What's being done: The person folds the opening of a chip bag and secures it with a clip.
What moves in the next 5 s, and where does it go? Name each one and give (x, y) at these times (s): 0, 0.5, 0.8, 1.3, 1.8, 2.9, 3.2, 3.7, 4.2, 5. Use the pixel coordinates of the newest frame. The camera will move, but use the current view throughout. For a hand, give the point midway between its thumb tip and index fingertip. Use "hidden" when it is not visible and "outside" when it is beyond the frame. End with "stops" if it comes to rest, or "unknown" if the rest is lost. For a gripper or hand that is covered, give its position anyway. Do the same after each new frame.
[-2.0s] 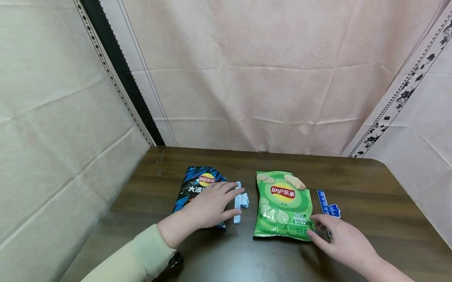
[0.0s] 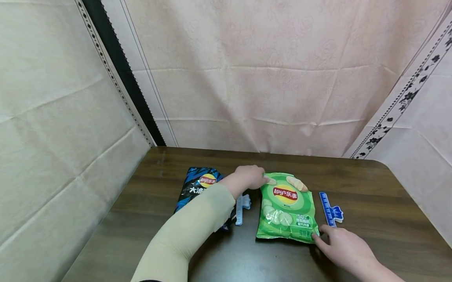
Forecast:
left hand: (264, 177) (267, 176) (267, 175) (268, 173) (271, 169) (283, 167) (287, 166) (291, 166) (293, 167) (296, 169)
right hand: (313, 236) (313, 235) (313, 236) (313, 236) (313, 237) (314, 245) stops

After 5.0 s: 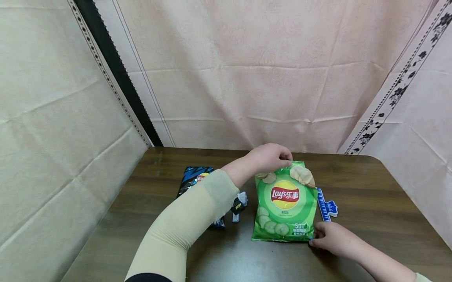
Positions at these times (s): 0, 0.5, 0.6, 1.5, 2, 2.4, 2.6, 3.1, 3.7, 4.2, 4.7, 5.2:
green Lay's chip bag: (285, 202) (287, 197) (287, 195) (286, 193) (286, 194) (286, 194) (286, 194) (286, 193) (285, 194) (285, 194) (284, 196) (282, 193)
left hand: (290, 165) (296, 164) (296, 163) (295, 161) (295, 162) (295, 162) (295, 162) (299, 162) (299, 161) (294, 165) (289, 163) (290, 161)
right hand: (311, 241) (306, 232) (305, 229) (306, 225) (312, 205) (313, 197) (313, 196) (313, 197) (312, 197) (312, 197) (311, 198) (307, 193)

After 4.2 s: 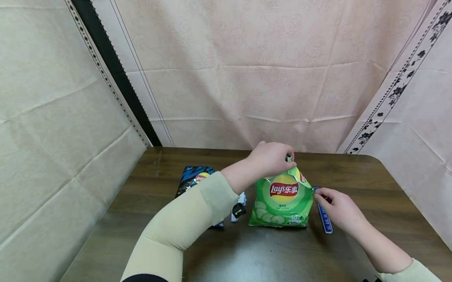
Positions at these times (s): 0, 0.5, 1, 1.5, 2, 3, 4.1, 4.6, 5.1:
right hand: (311, 196) (310, 198) (306, 193) (308, 190) (308, 190) (315, 196) (331, 210) (332, 208) (331, 203)

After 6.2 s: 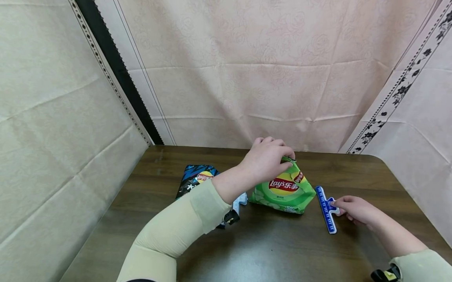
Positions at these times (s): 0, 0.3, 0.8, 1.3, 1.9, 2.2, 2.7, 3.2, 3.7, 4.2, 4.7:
dark blue bag clip: (327, 209) (329, 205) (326, 201) (323, 199) (324, 195) (324, 195) (323, 193) (319, 193) (315, 192) (311, 190) (308, 187)
right hand: (332, 205) (333, 201) (332, 197) (329, 195) (332, 194) (331, 193) (330, 193) (328, 192) (323, 192) (319, 189) (315, 186)

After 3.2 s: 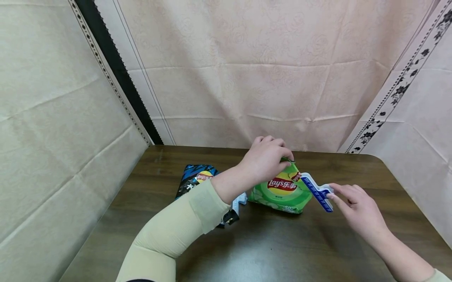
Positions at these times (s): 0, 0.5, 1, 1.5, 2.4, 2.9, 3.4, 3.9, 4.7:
dark blue bag clip: (319, 192) (314, 191) (310, 189) (307, 187) (309, 186) (307, 186) (305, 184) stops
right hand: (327, 192) (323, 191) (318, 189) (314, 185) (317, 186) (315, 185) (313, 182) stops

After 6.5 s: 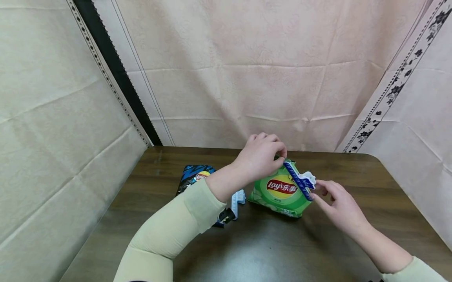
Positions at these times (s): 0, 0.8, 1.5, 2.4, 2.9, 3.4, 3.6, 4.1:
green Lay's chip bag: (281, 190) (281, 188) (282, 188) (281, 187) (282, 186) (282, 190) (283, 192) (286, 200)
dark blue bag clip: (300, 180) (301, 179) (301, 179) (301, 177) (301, 173) (296, 170) (295, 172) (296, 177)
left hand: (282, 160) (283, 159) (284, 158) (284, 155) (283, 149) (276, 150) (276, 152) (274, 161)
right hand: (310, 190) (300, 218) (297, 214) (298, 217) (300, 221) (306, 226) (309, 230) (317, 233)

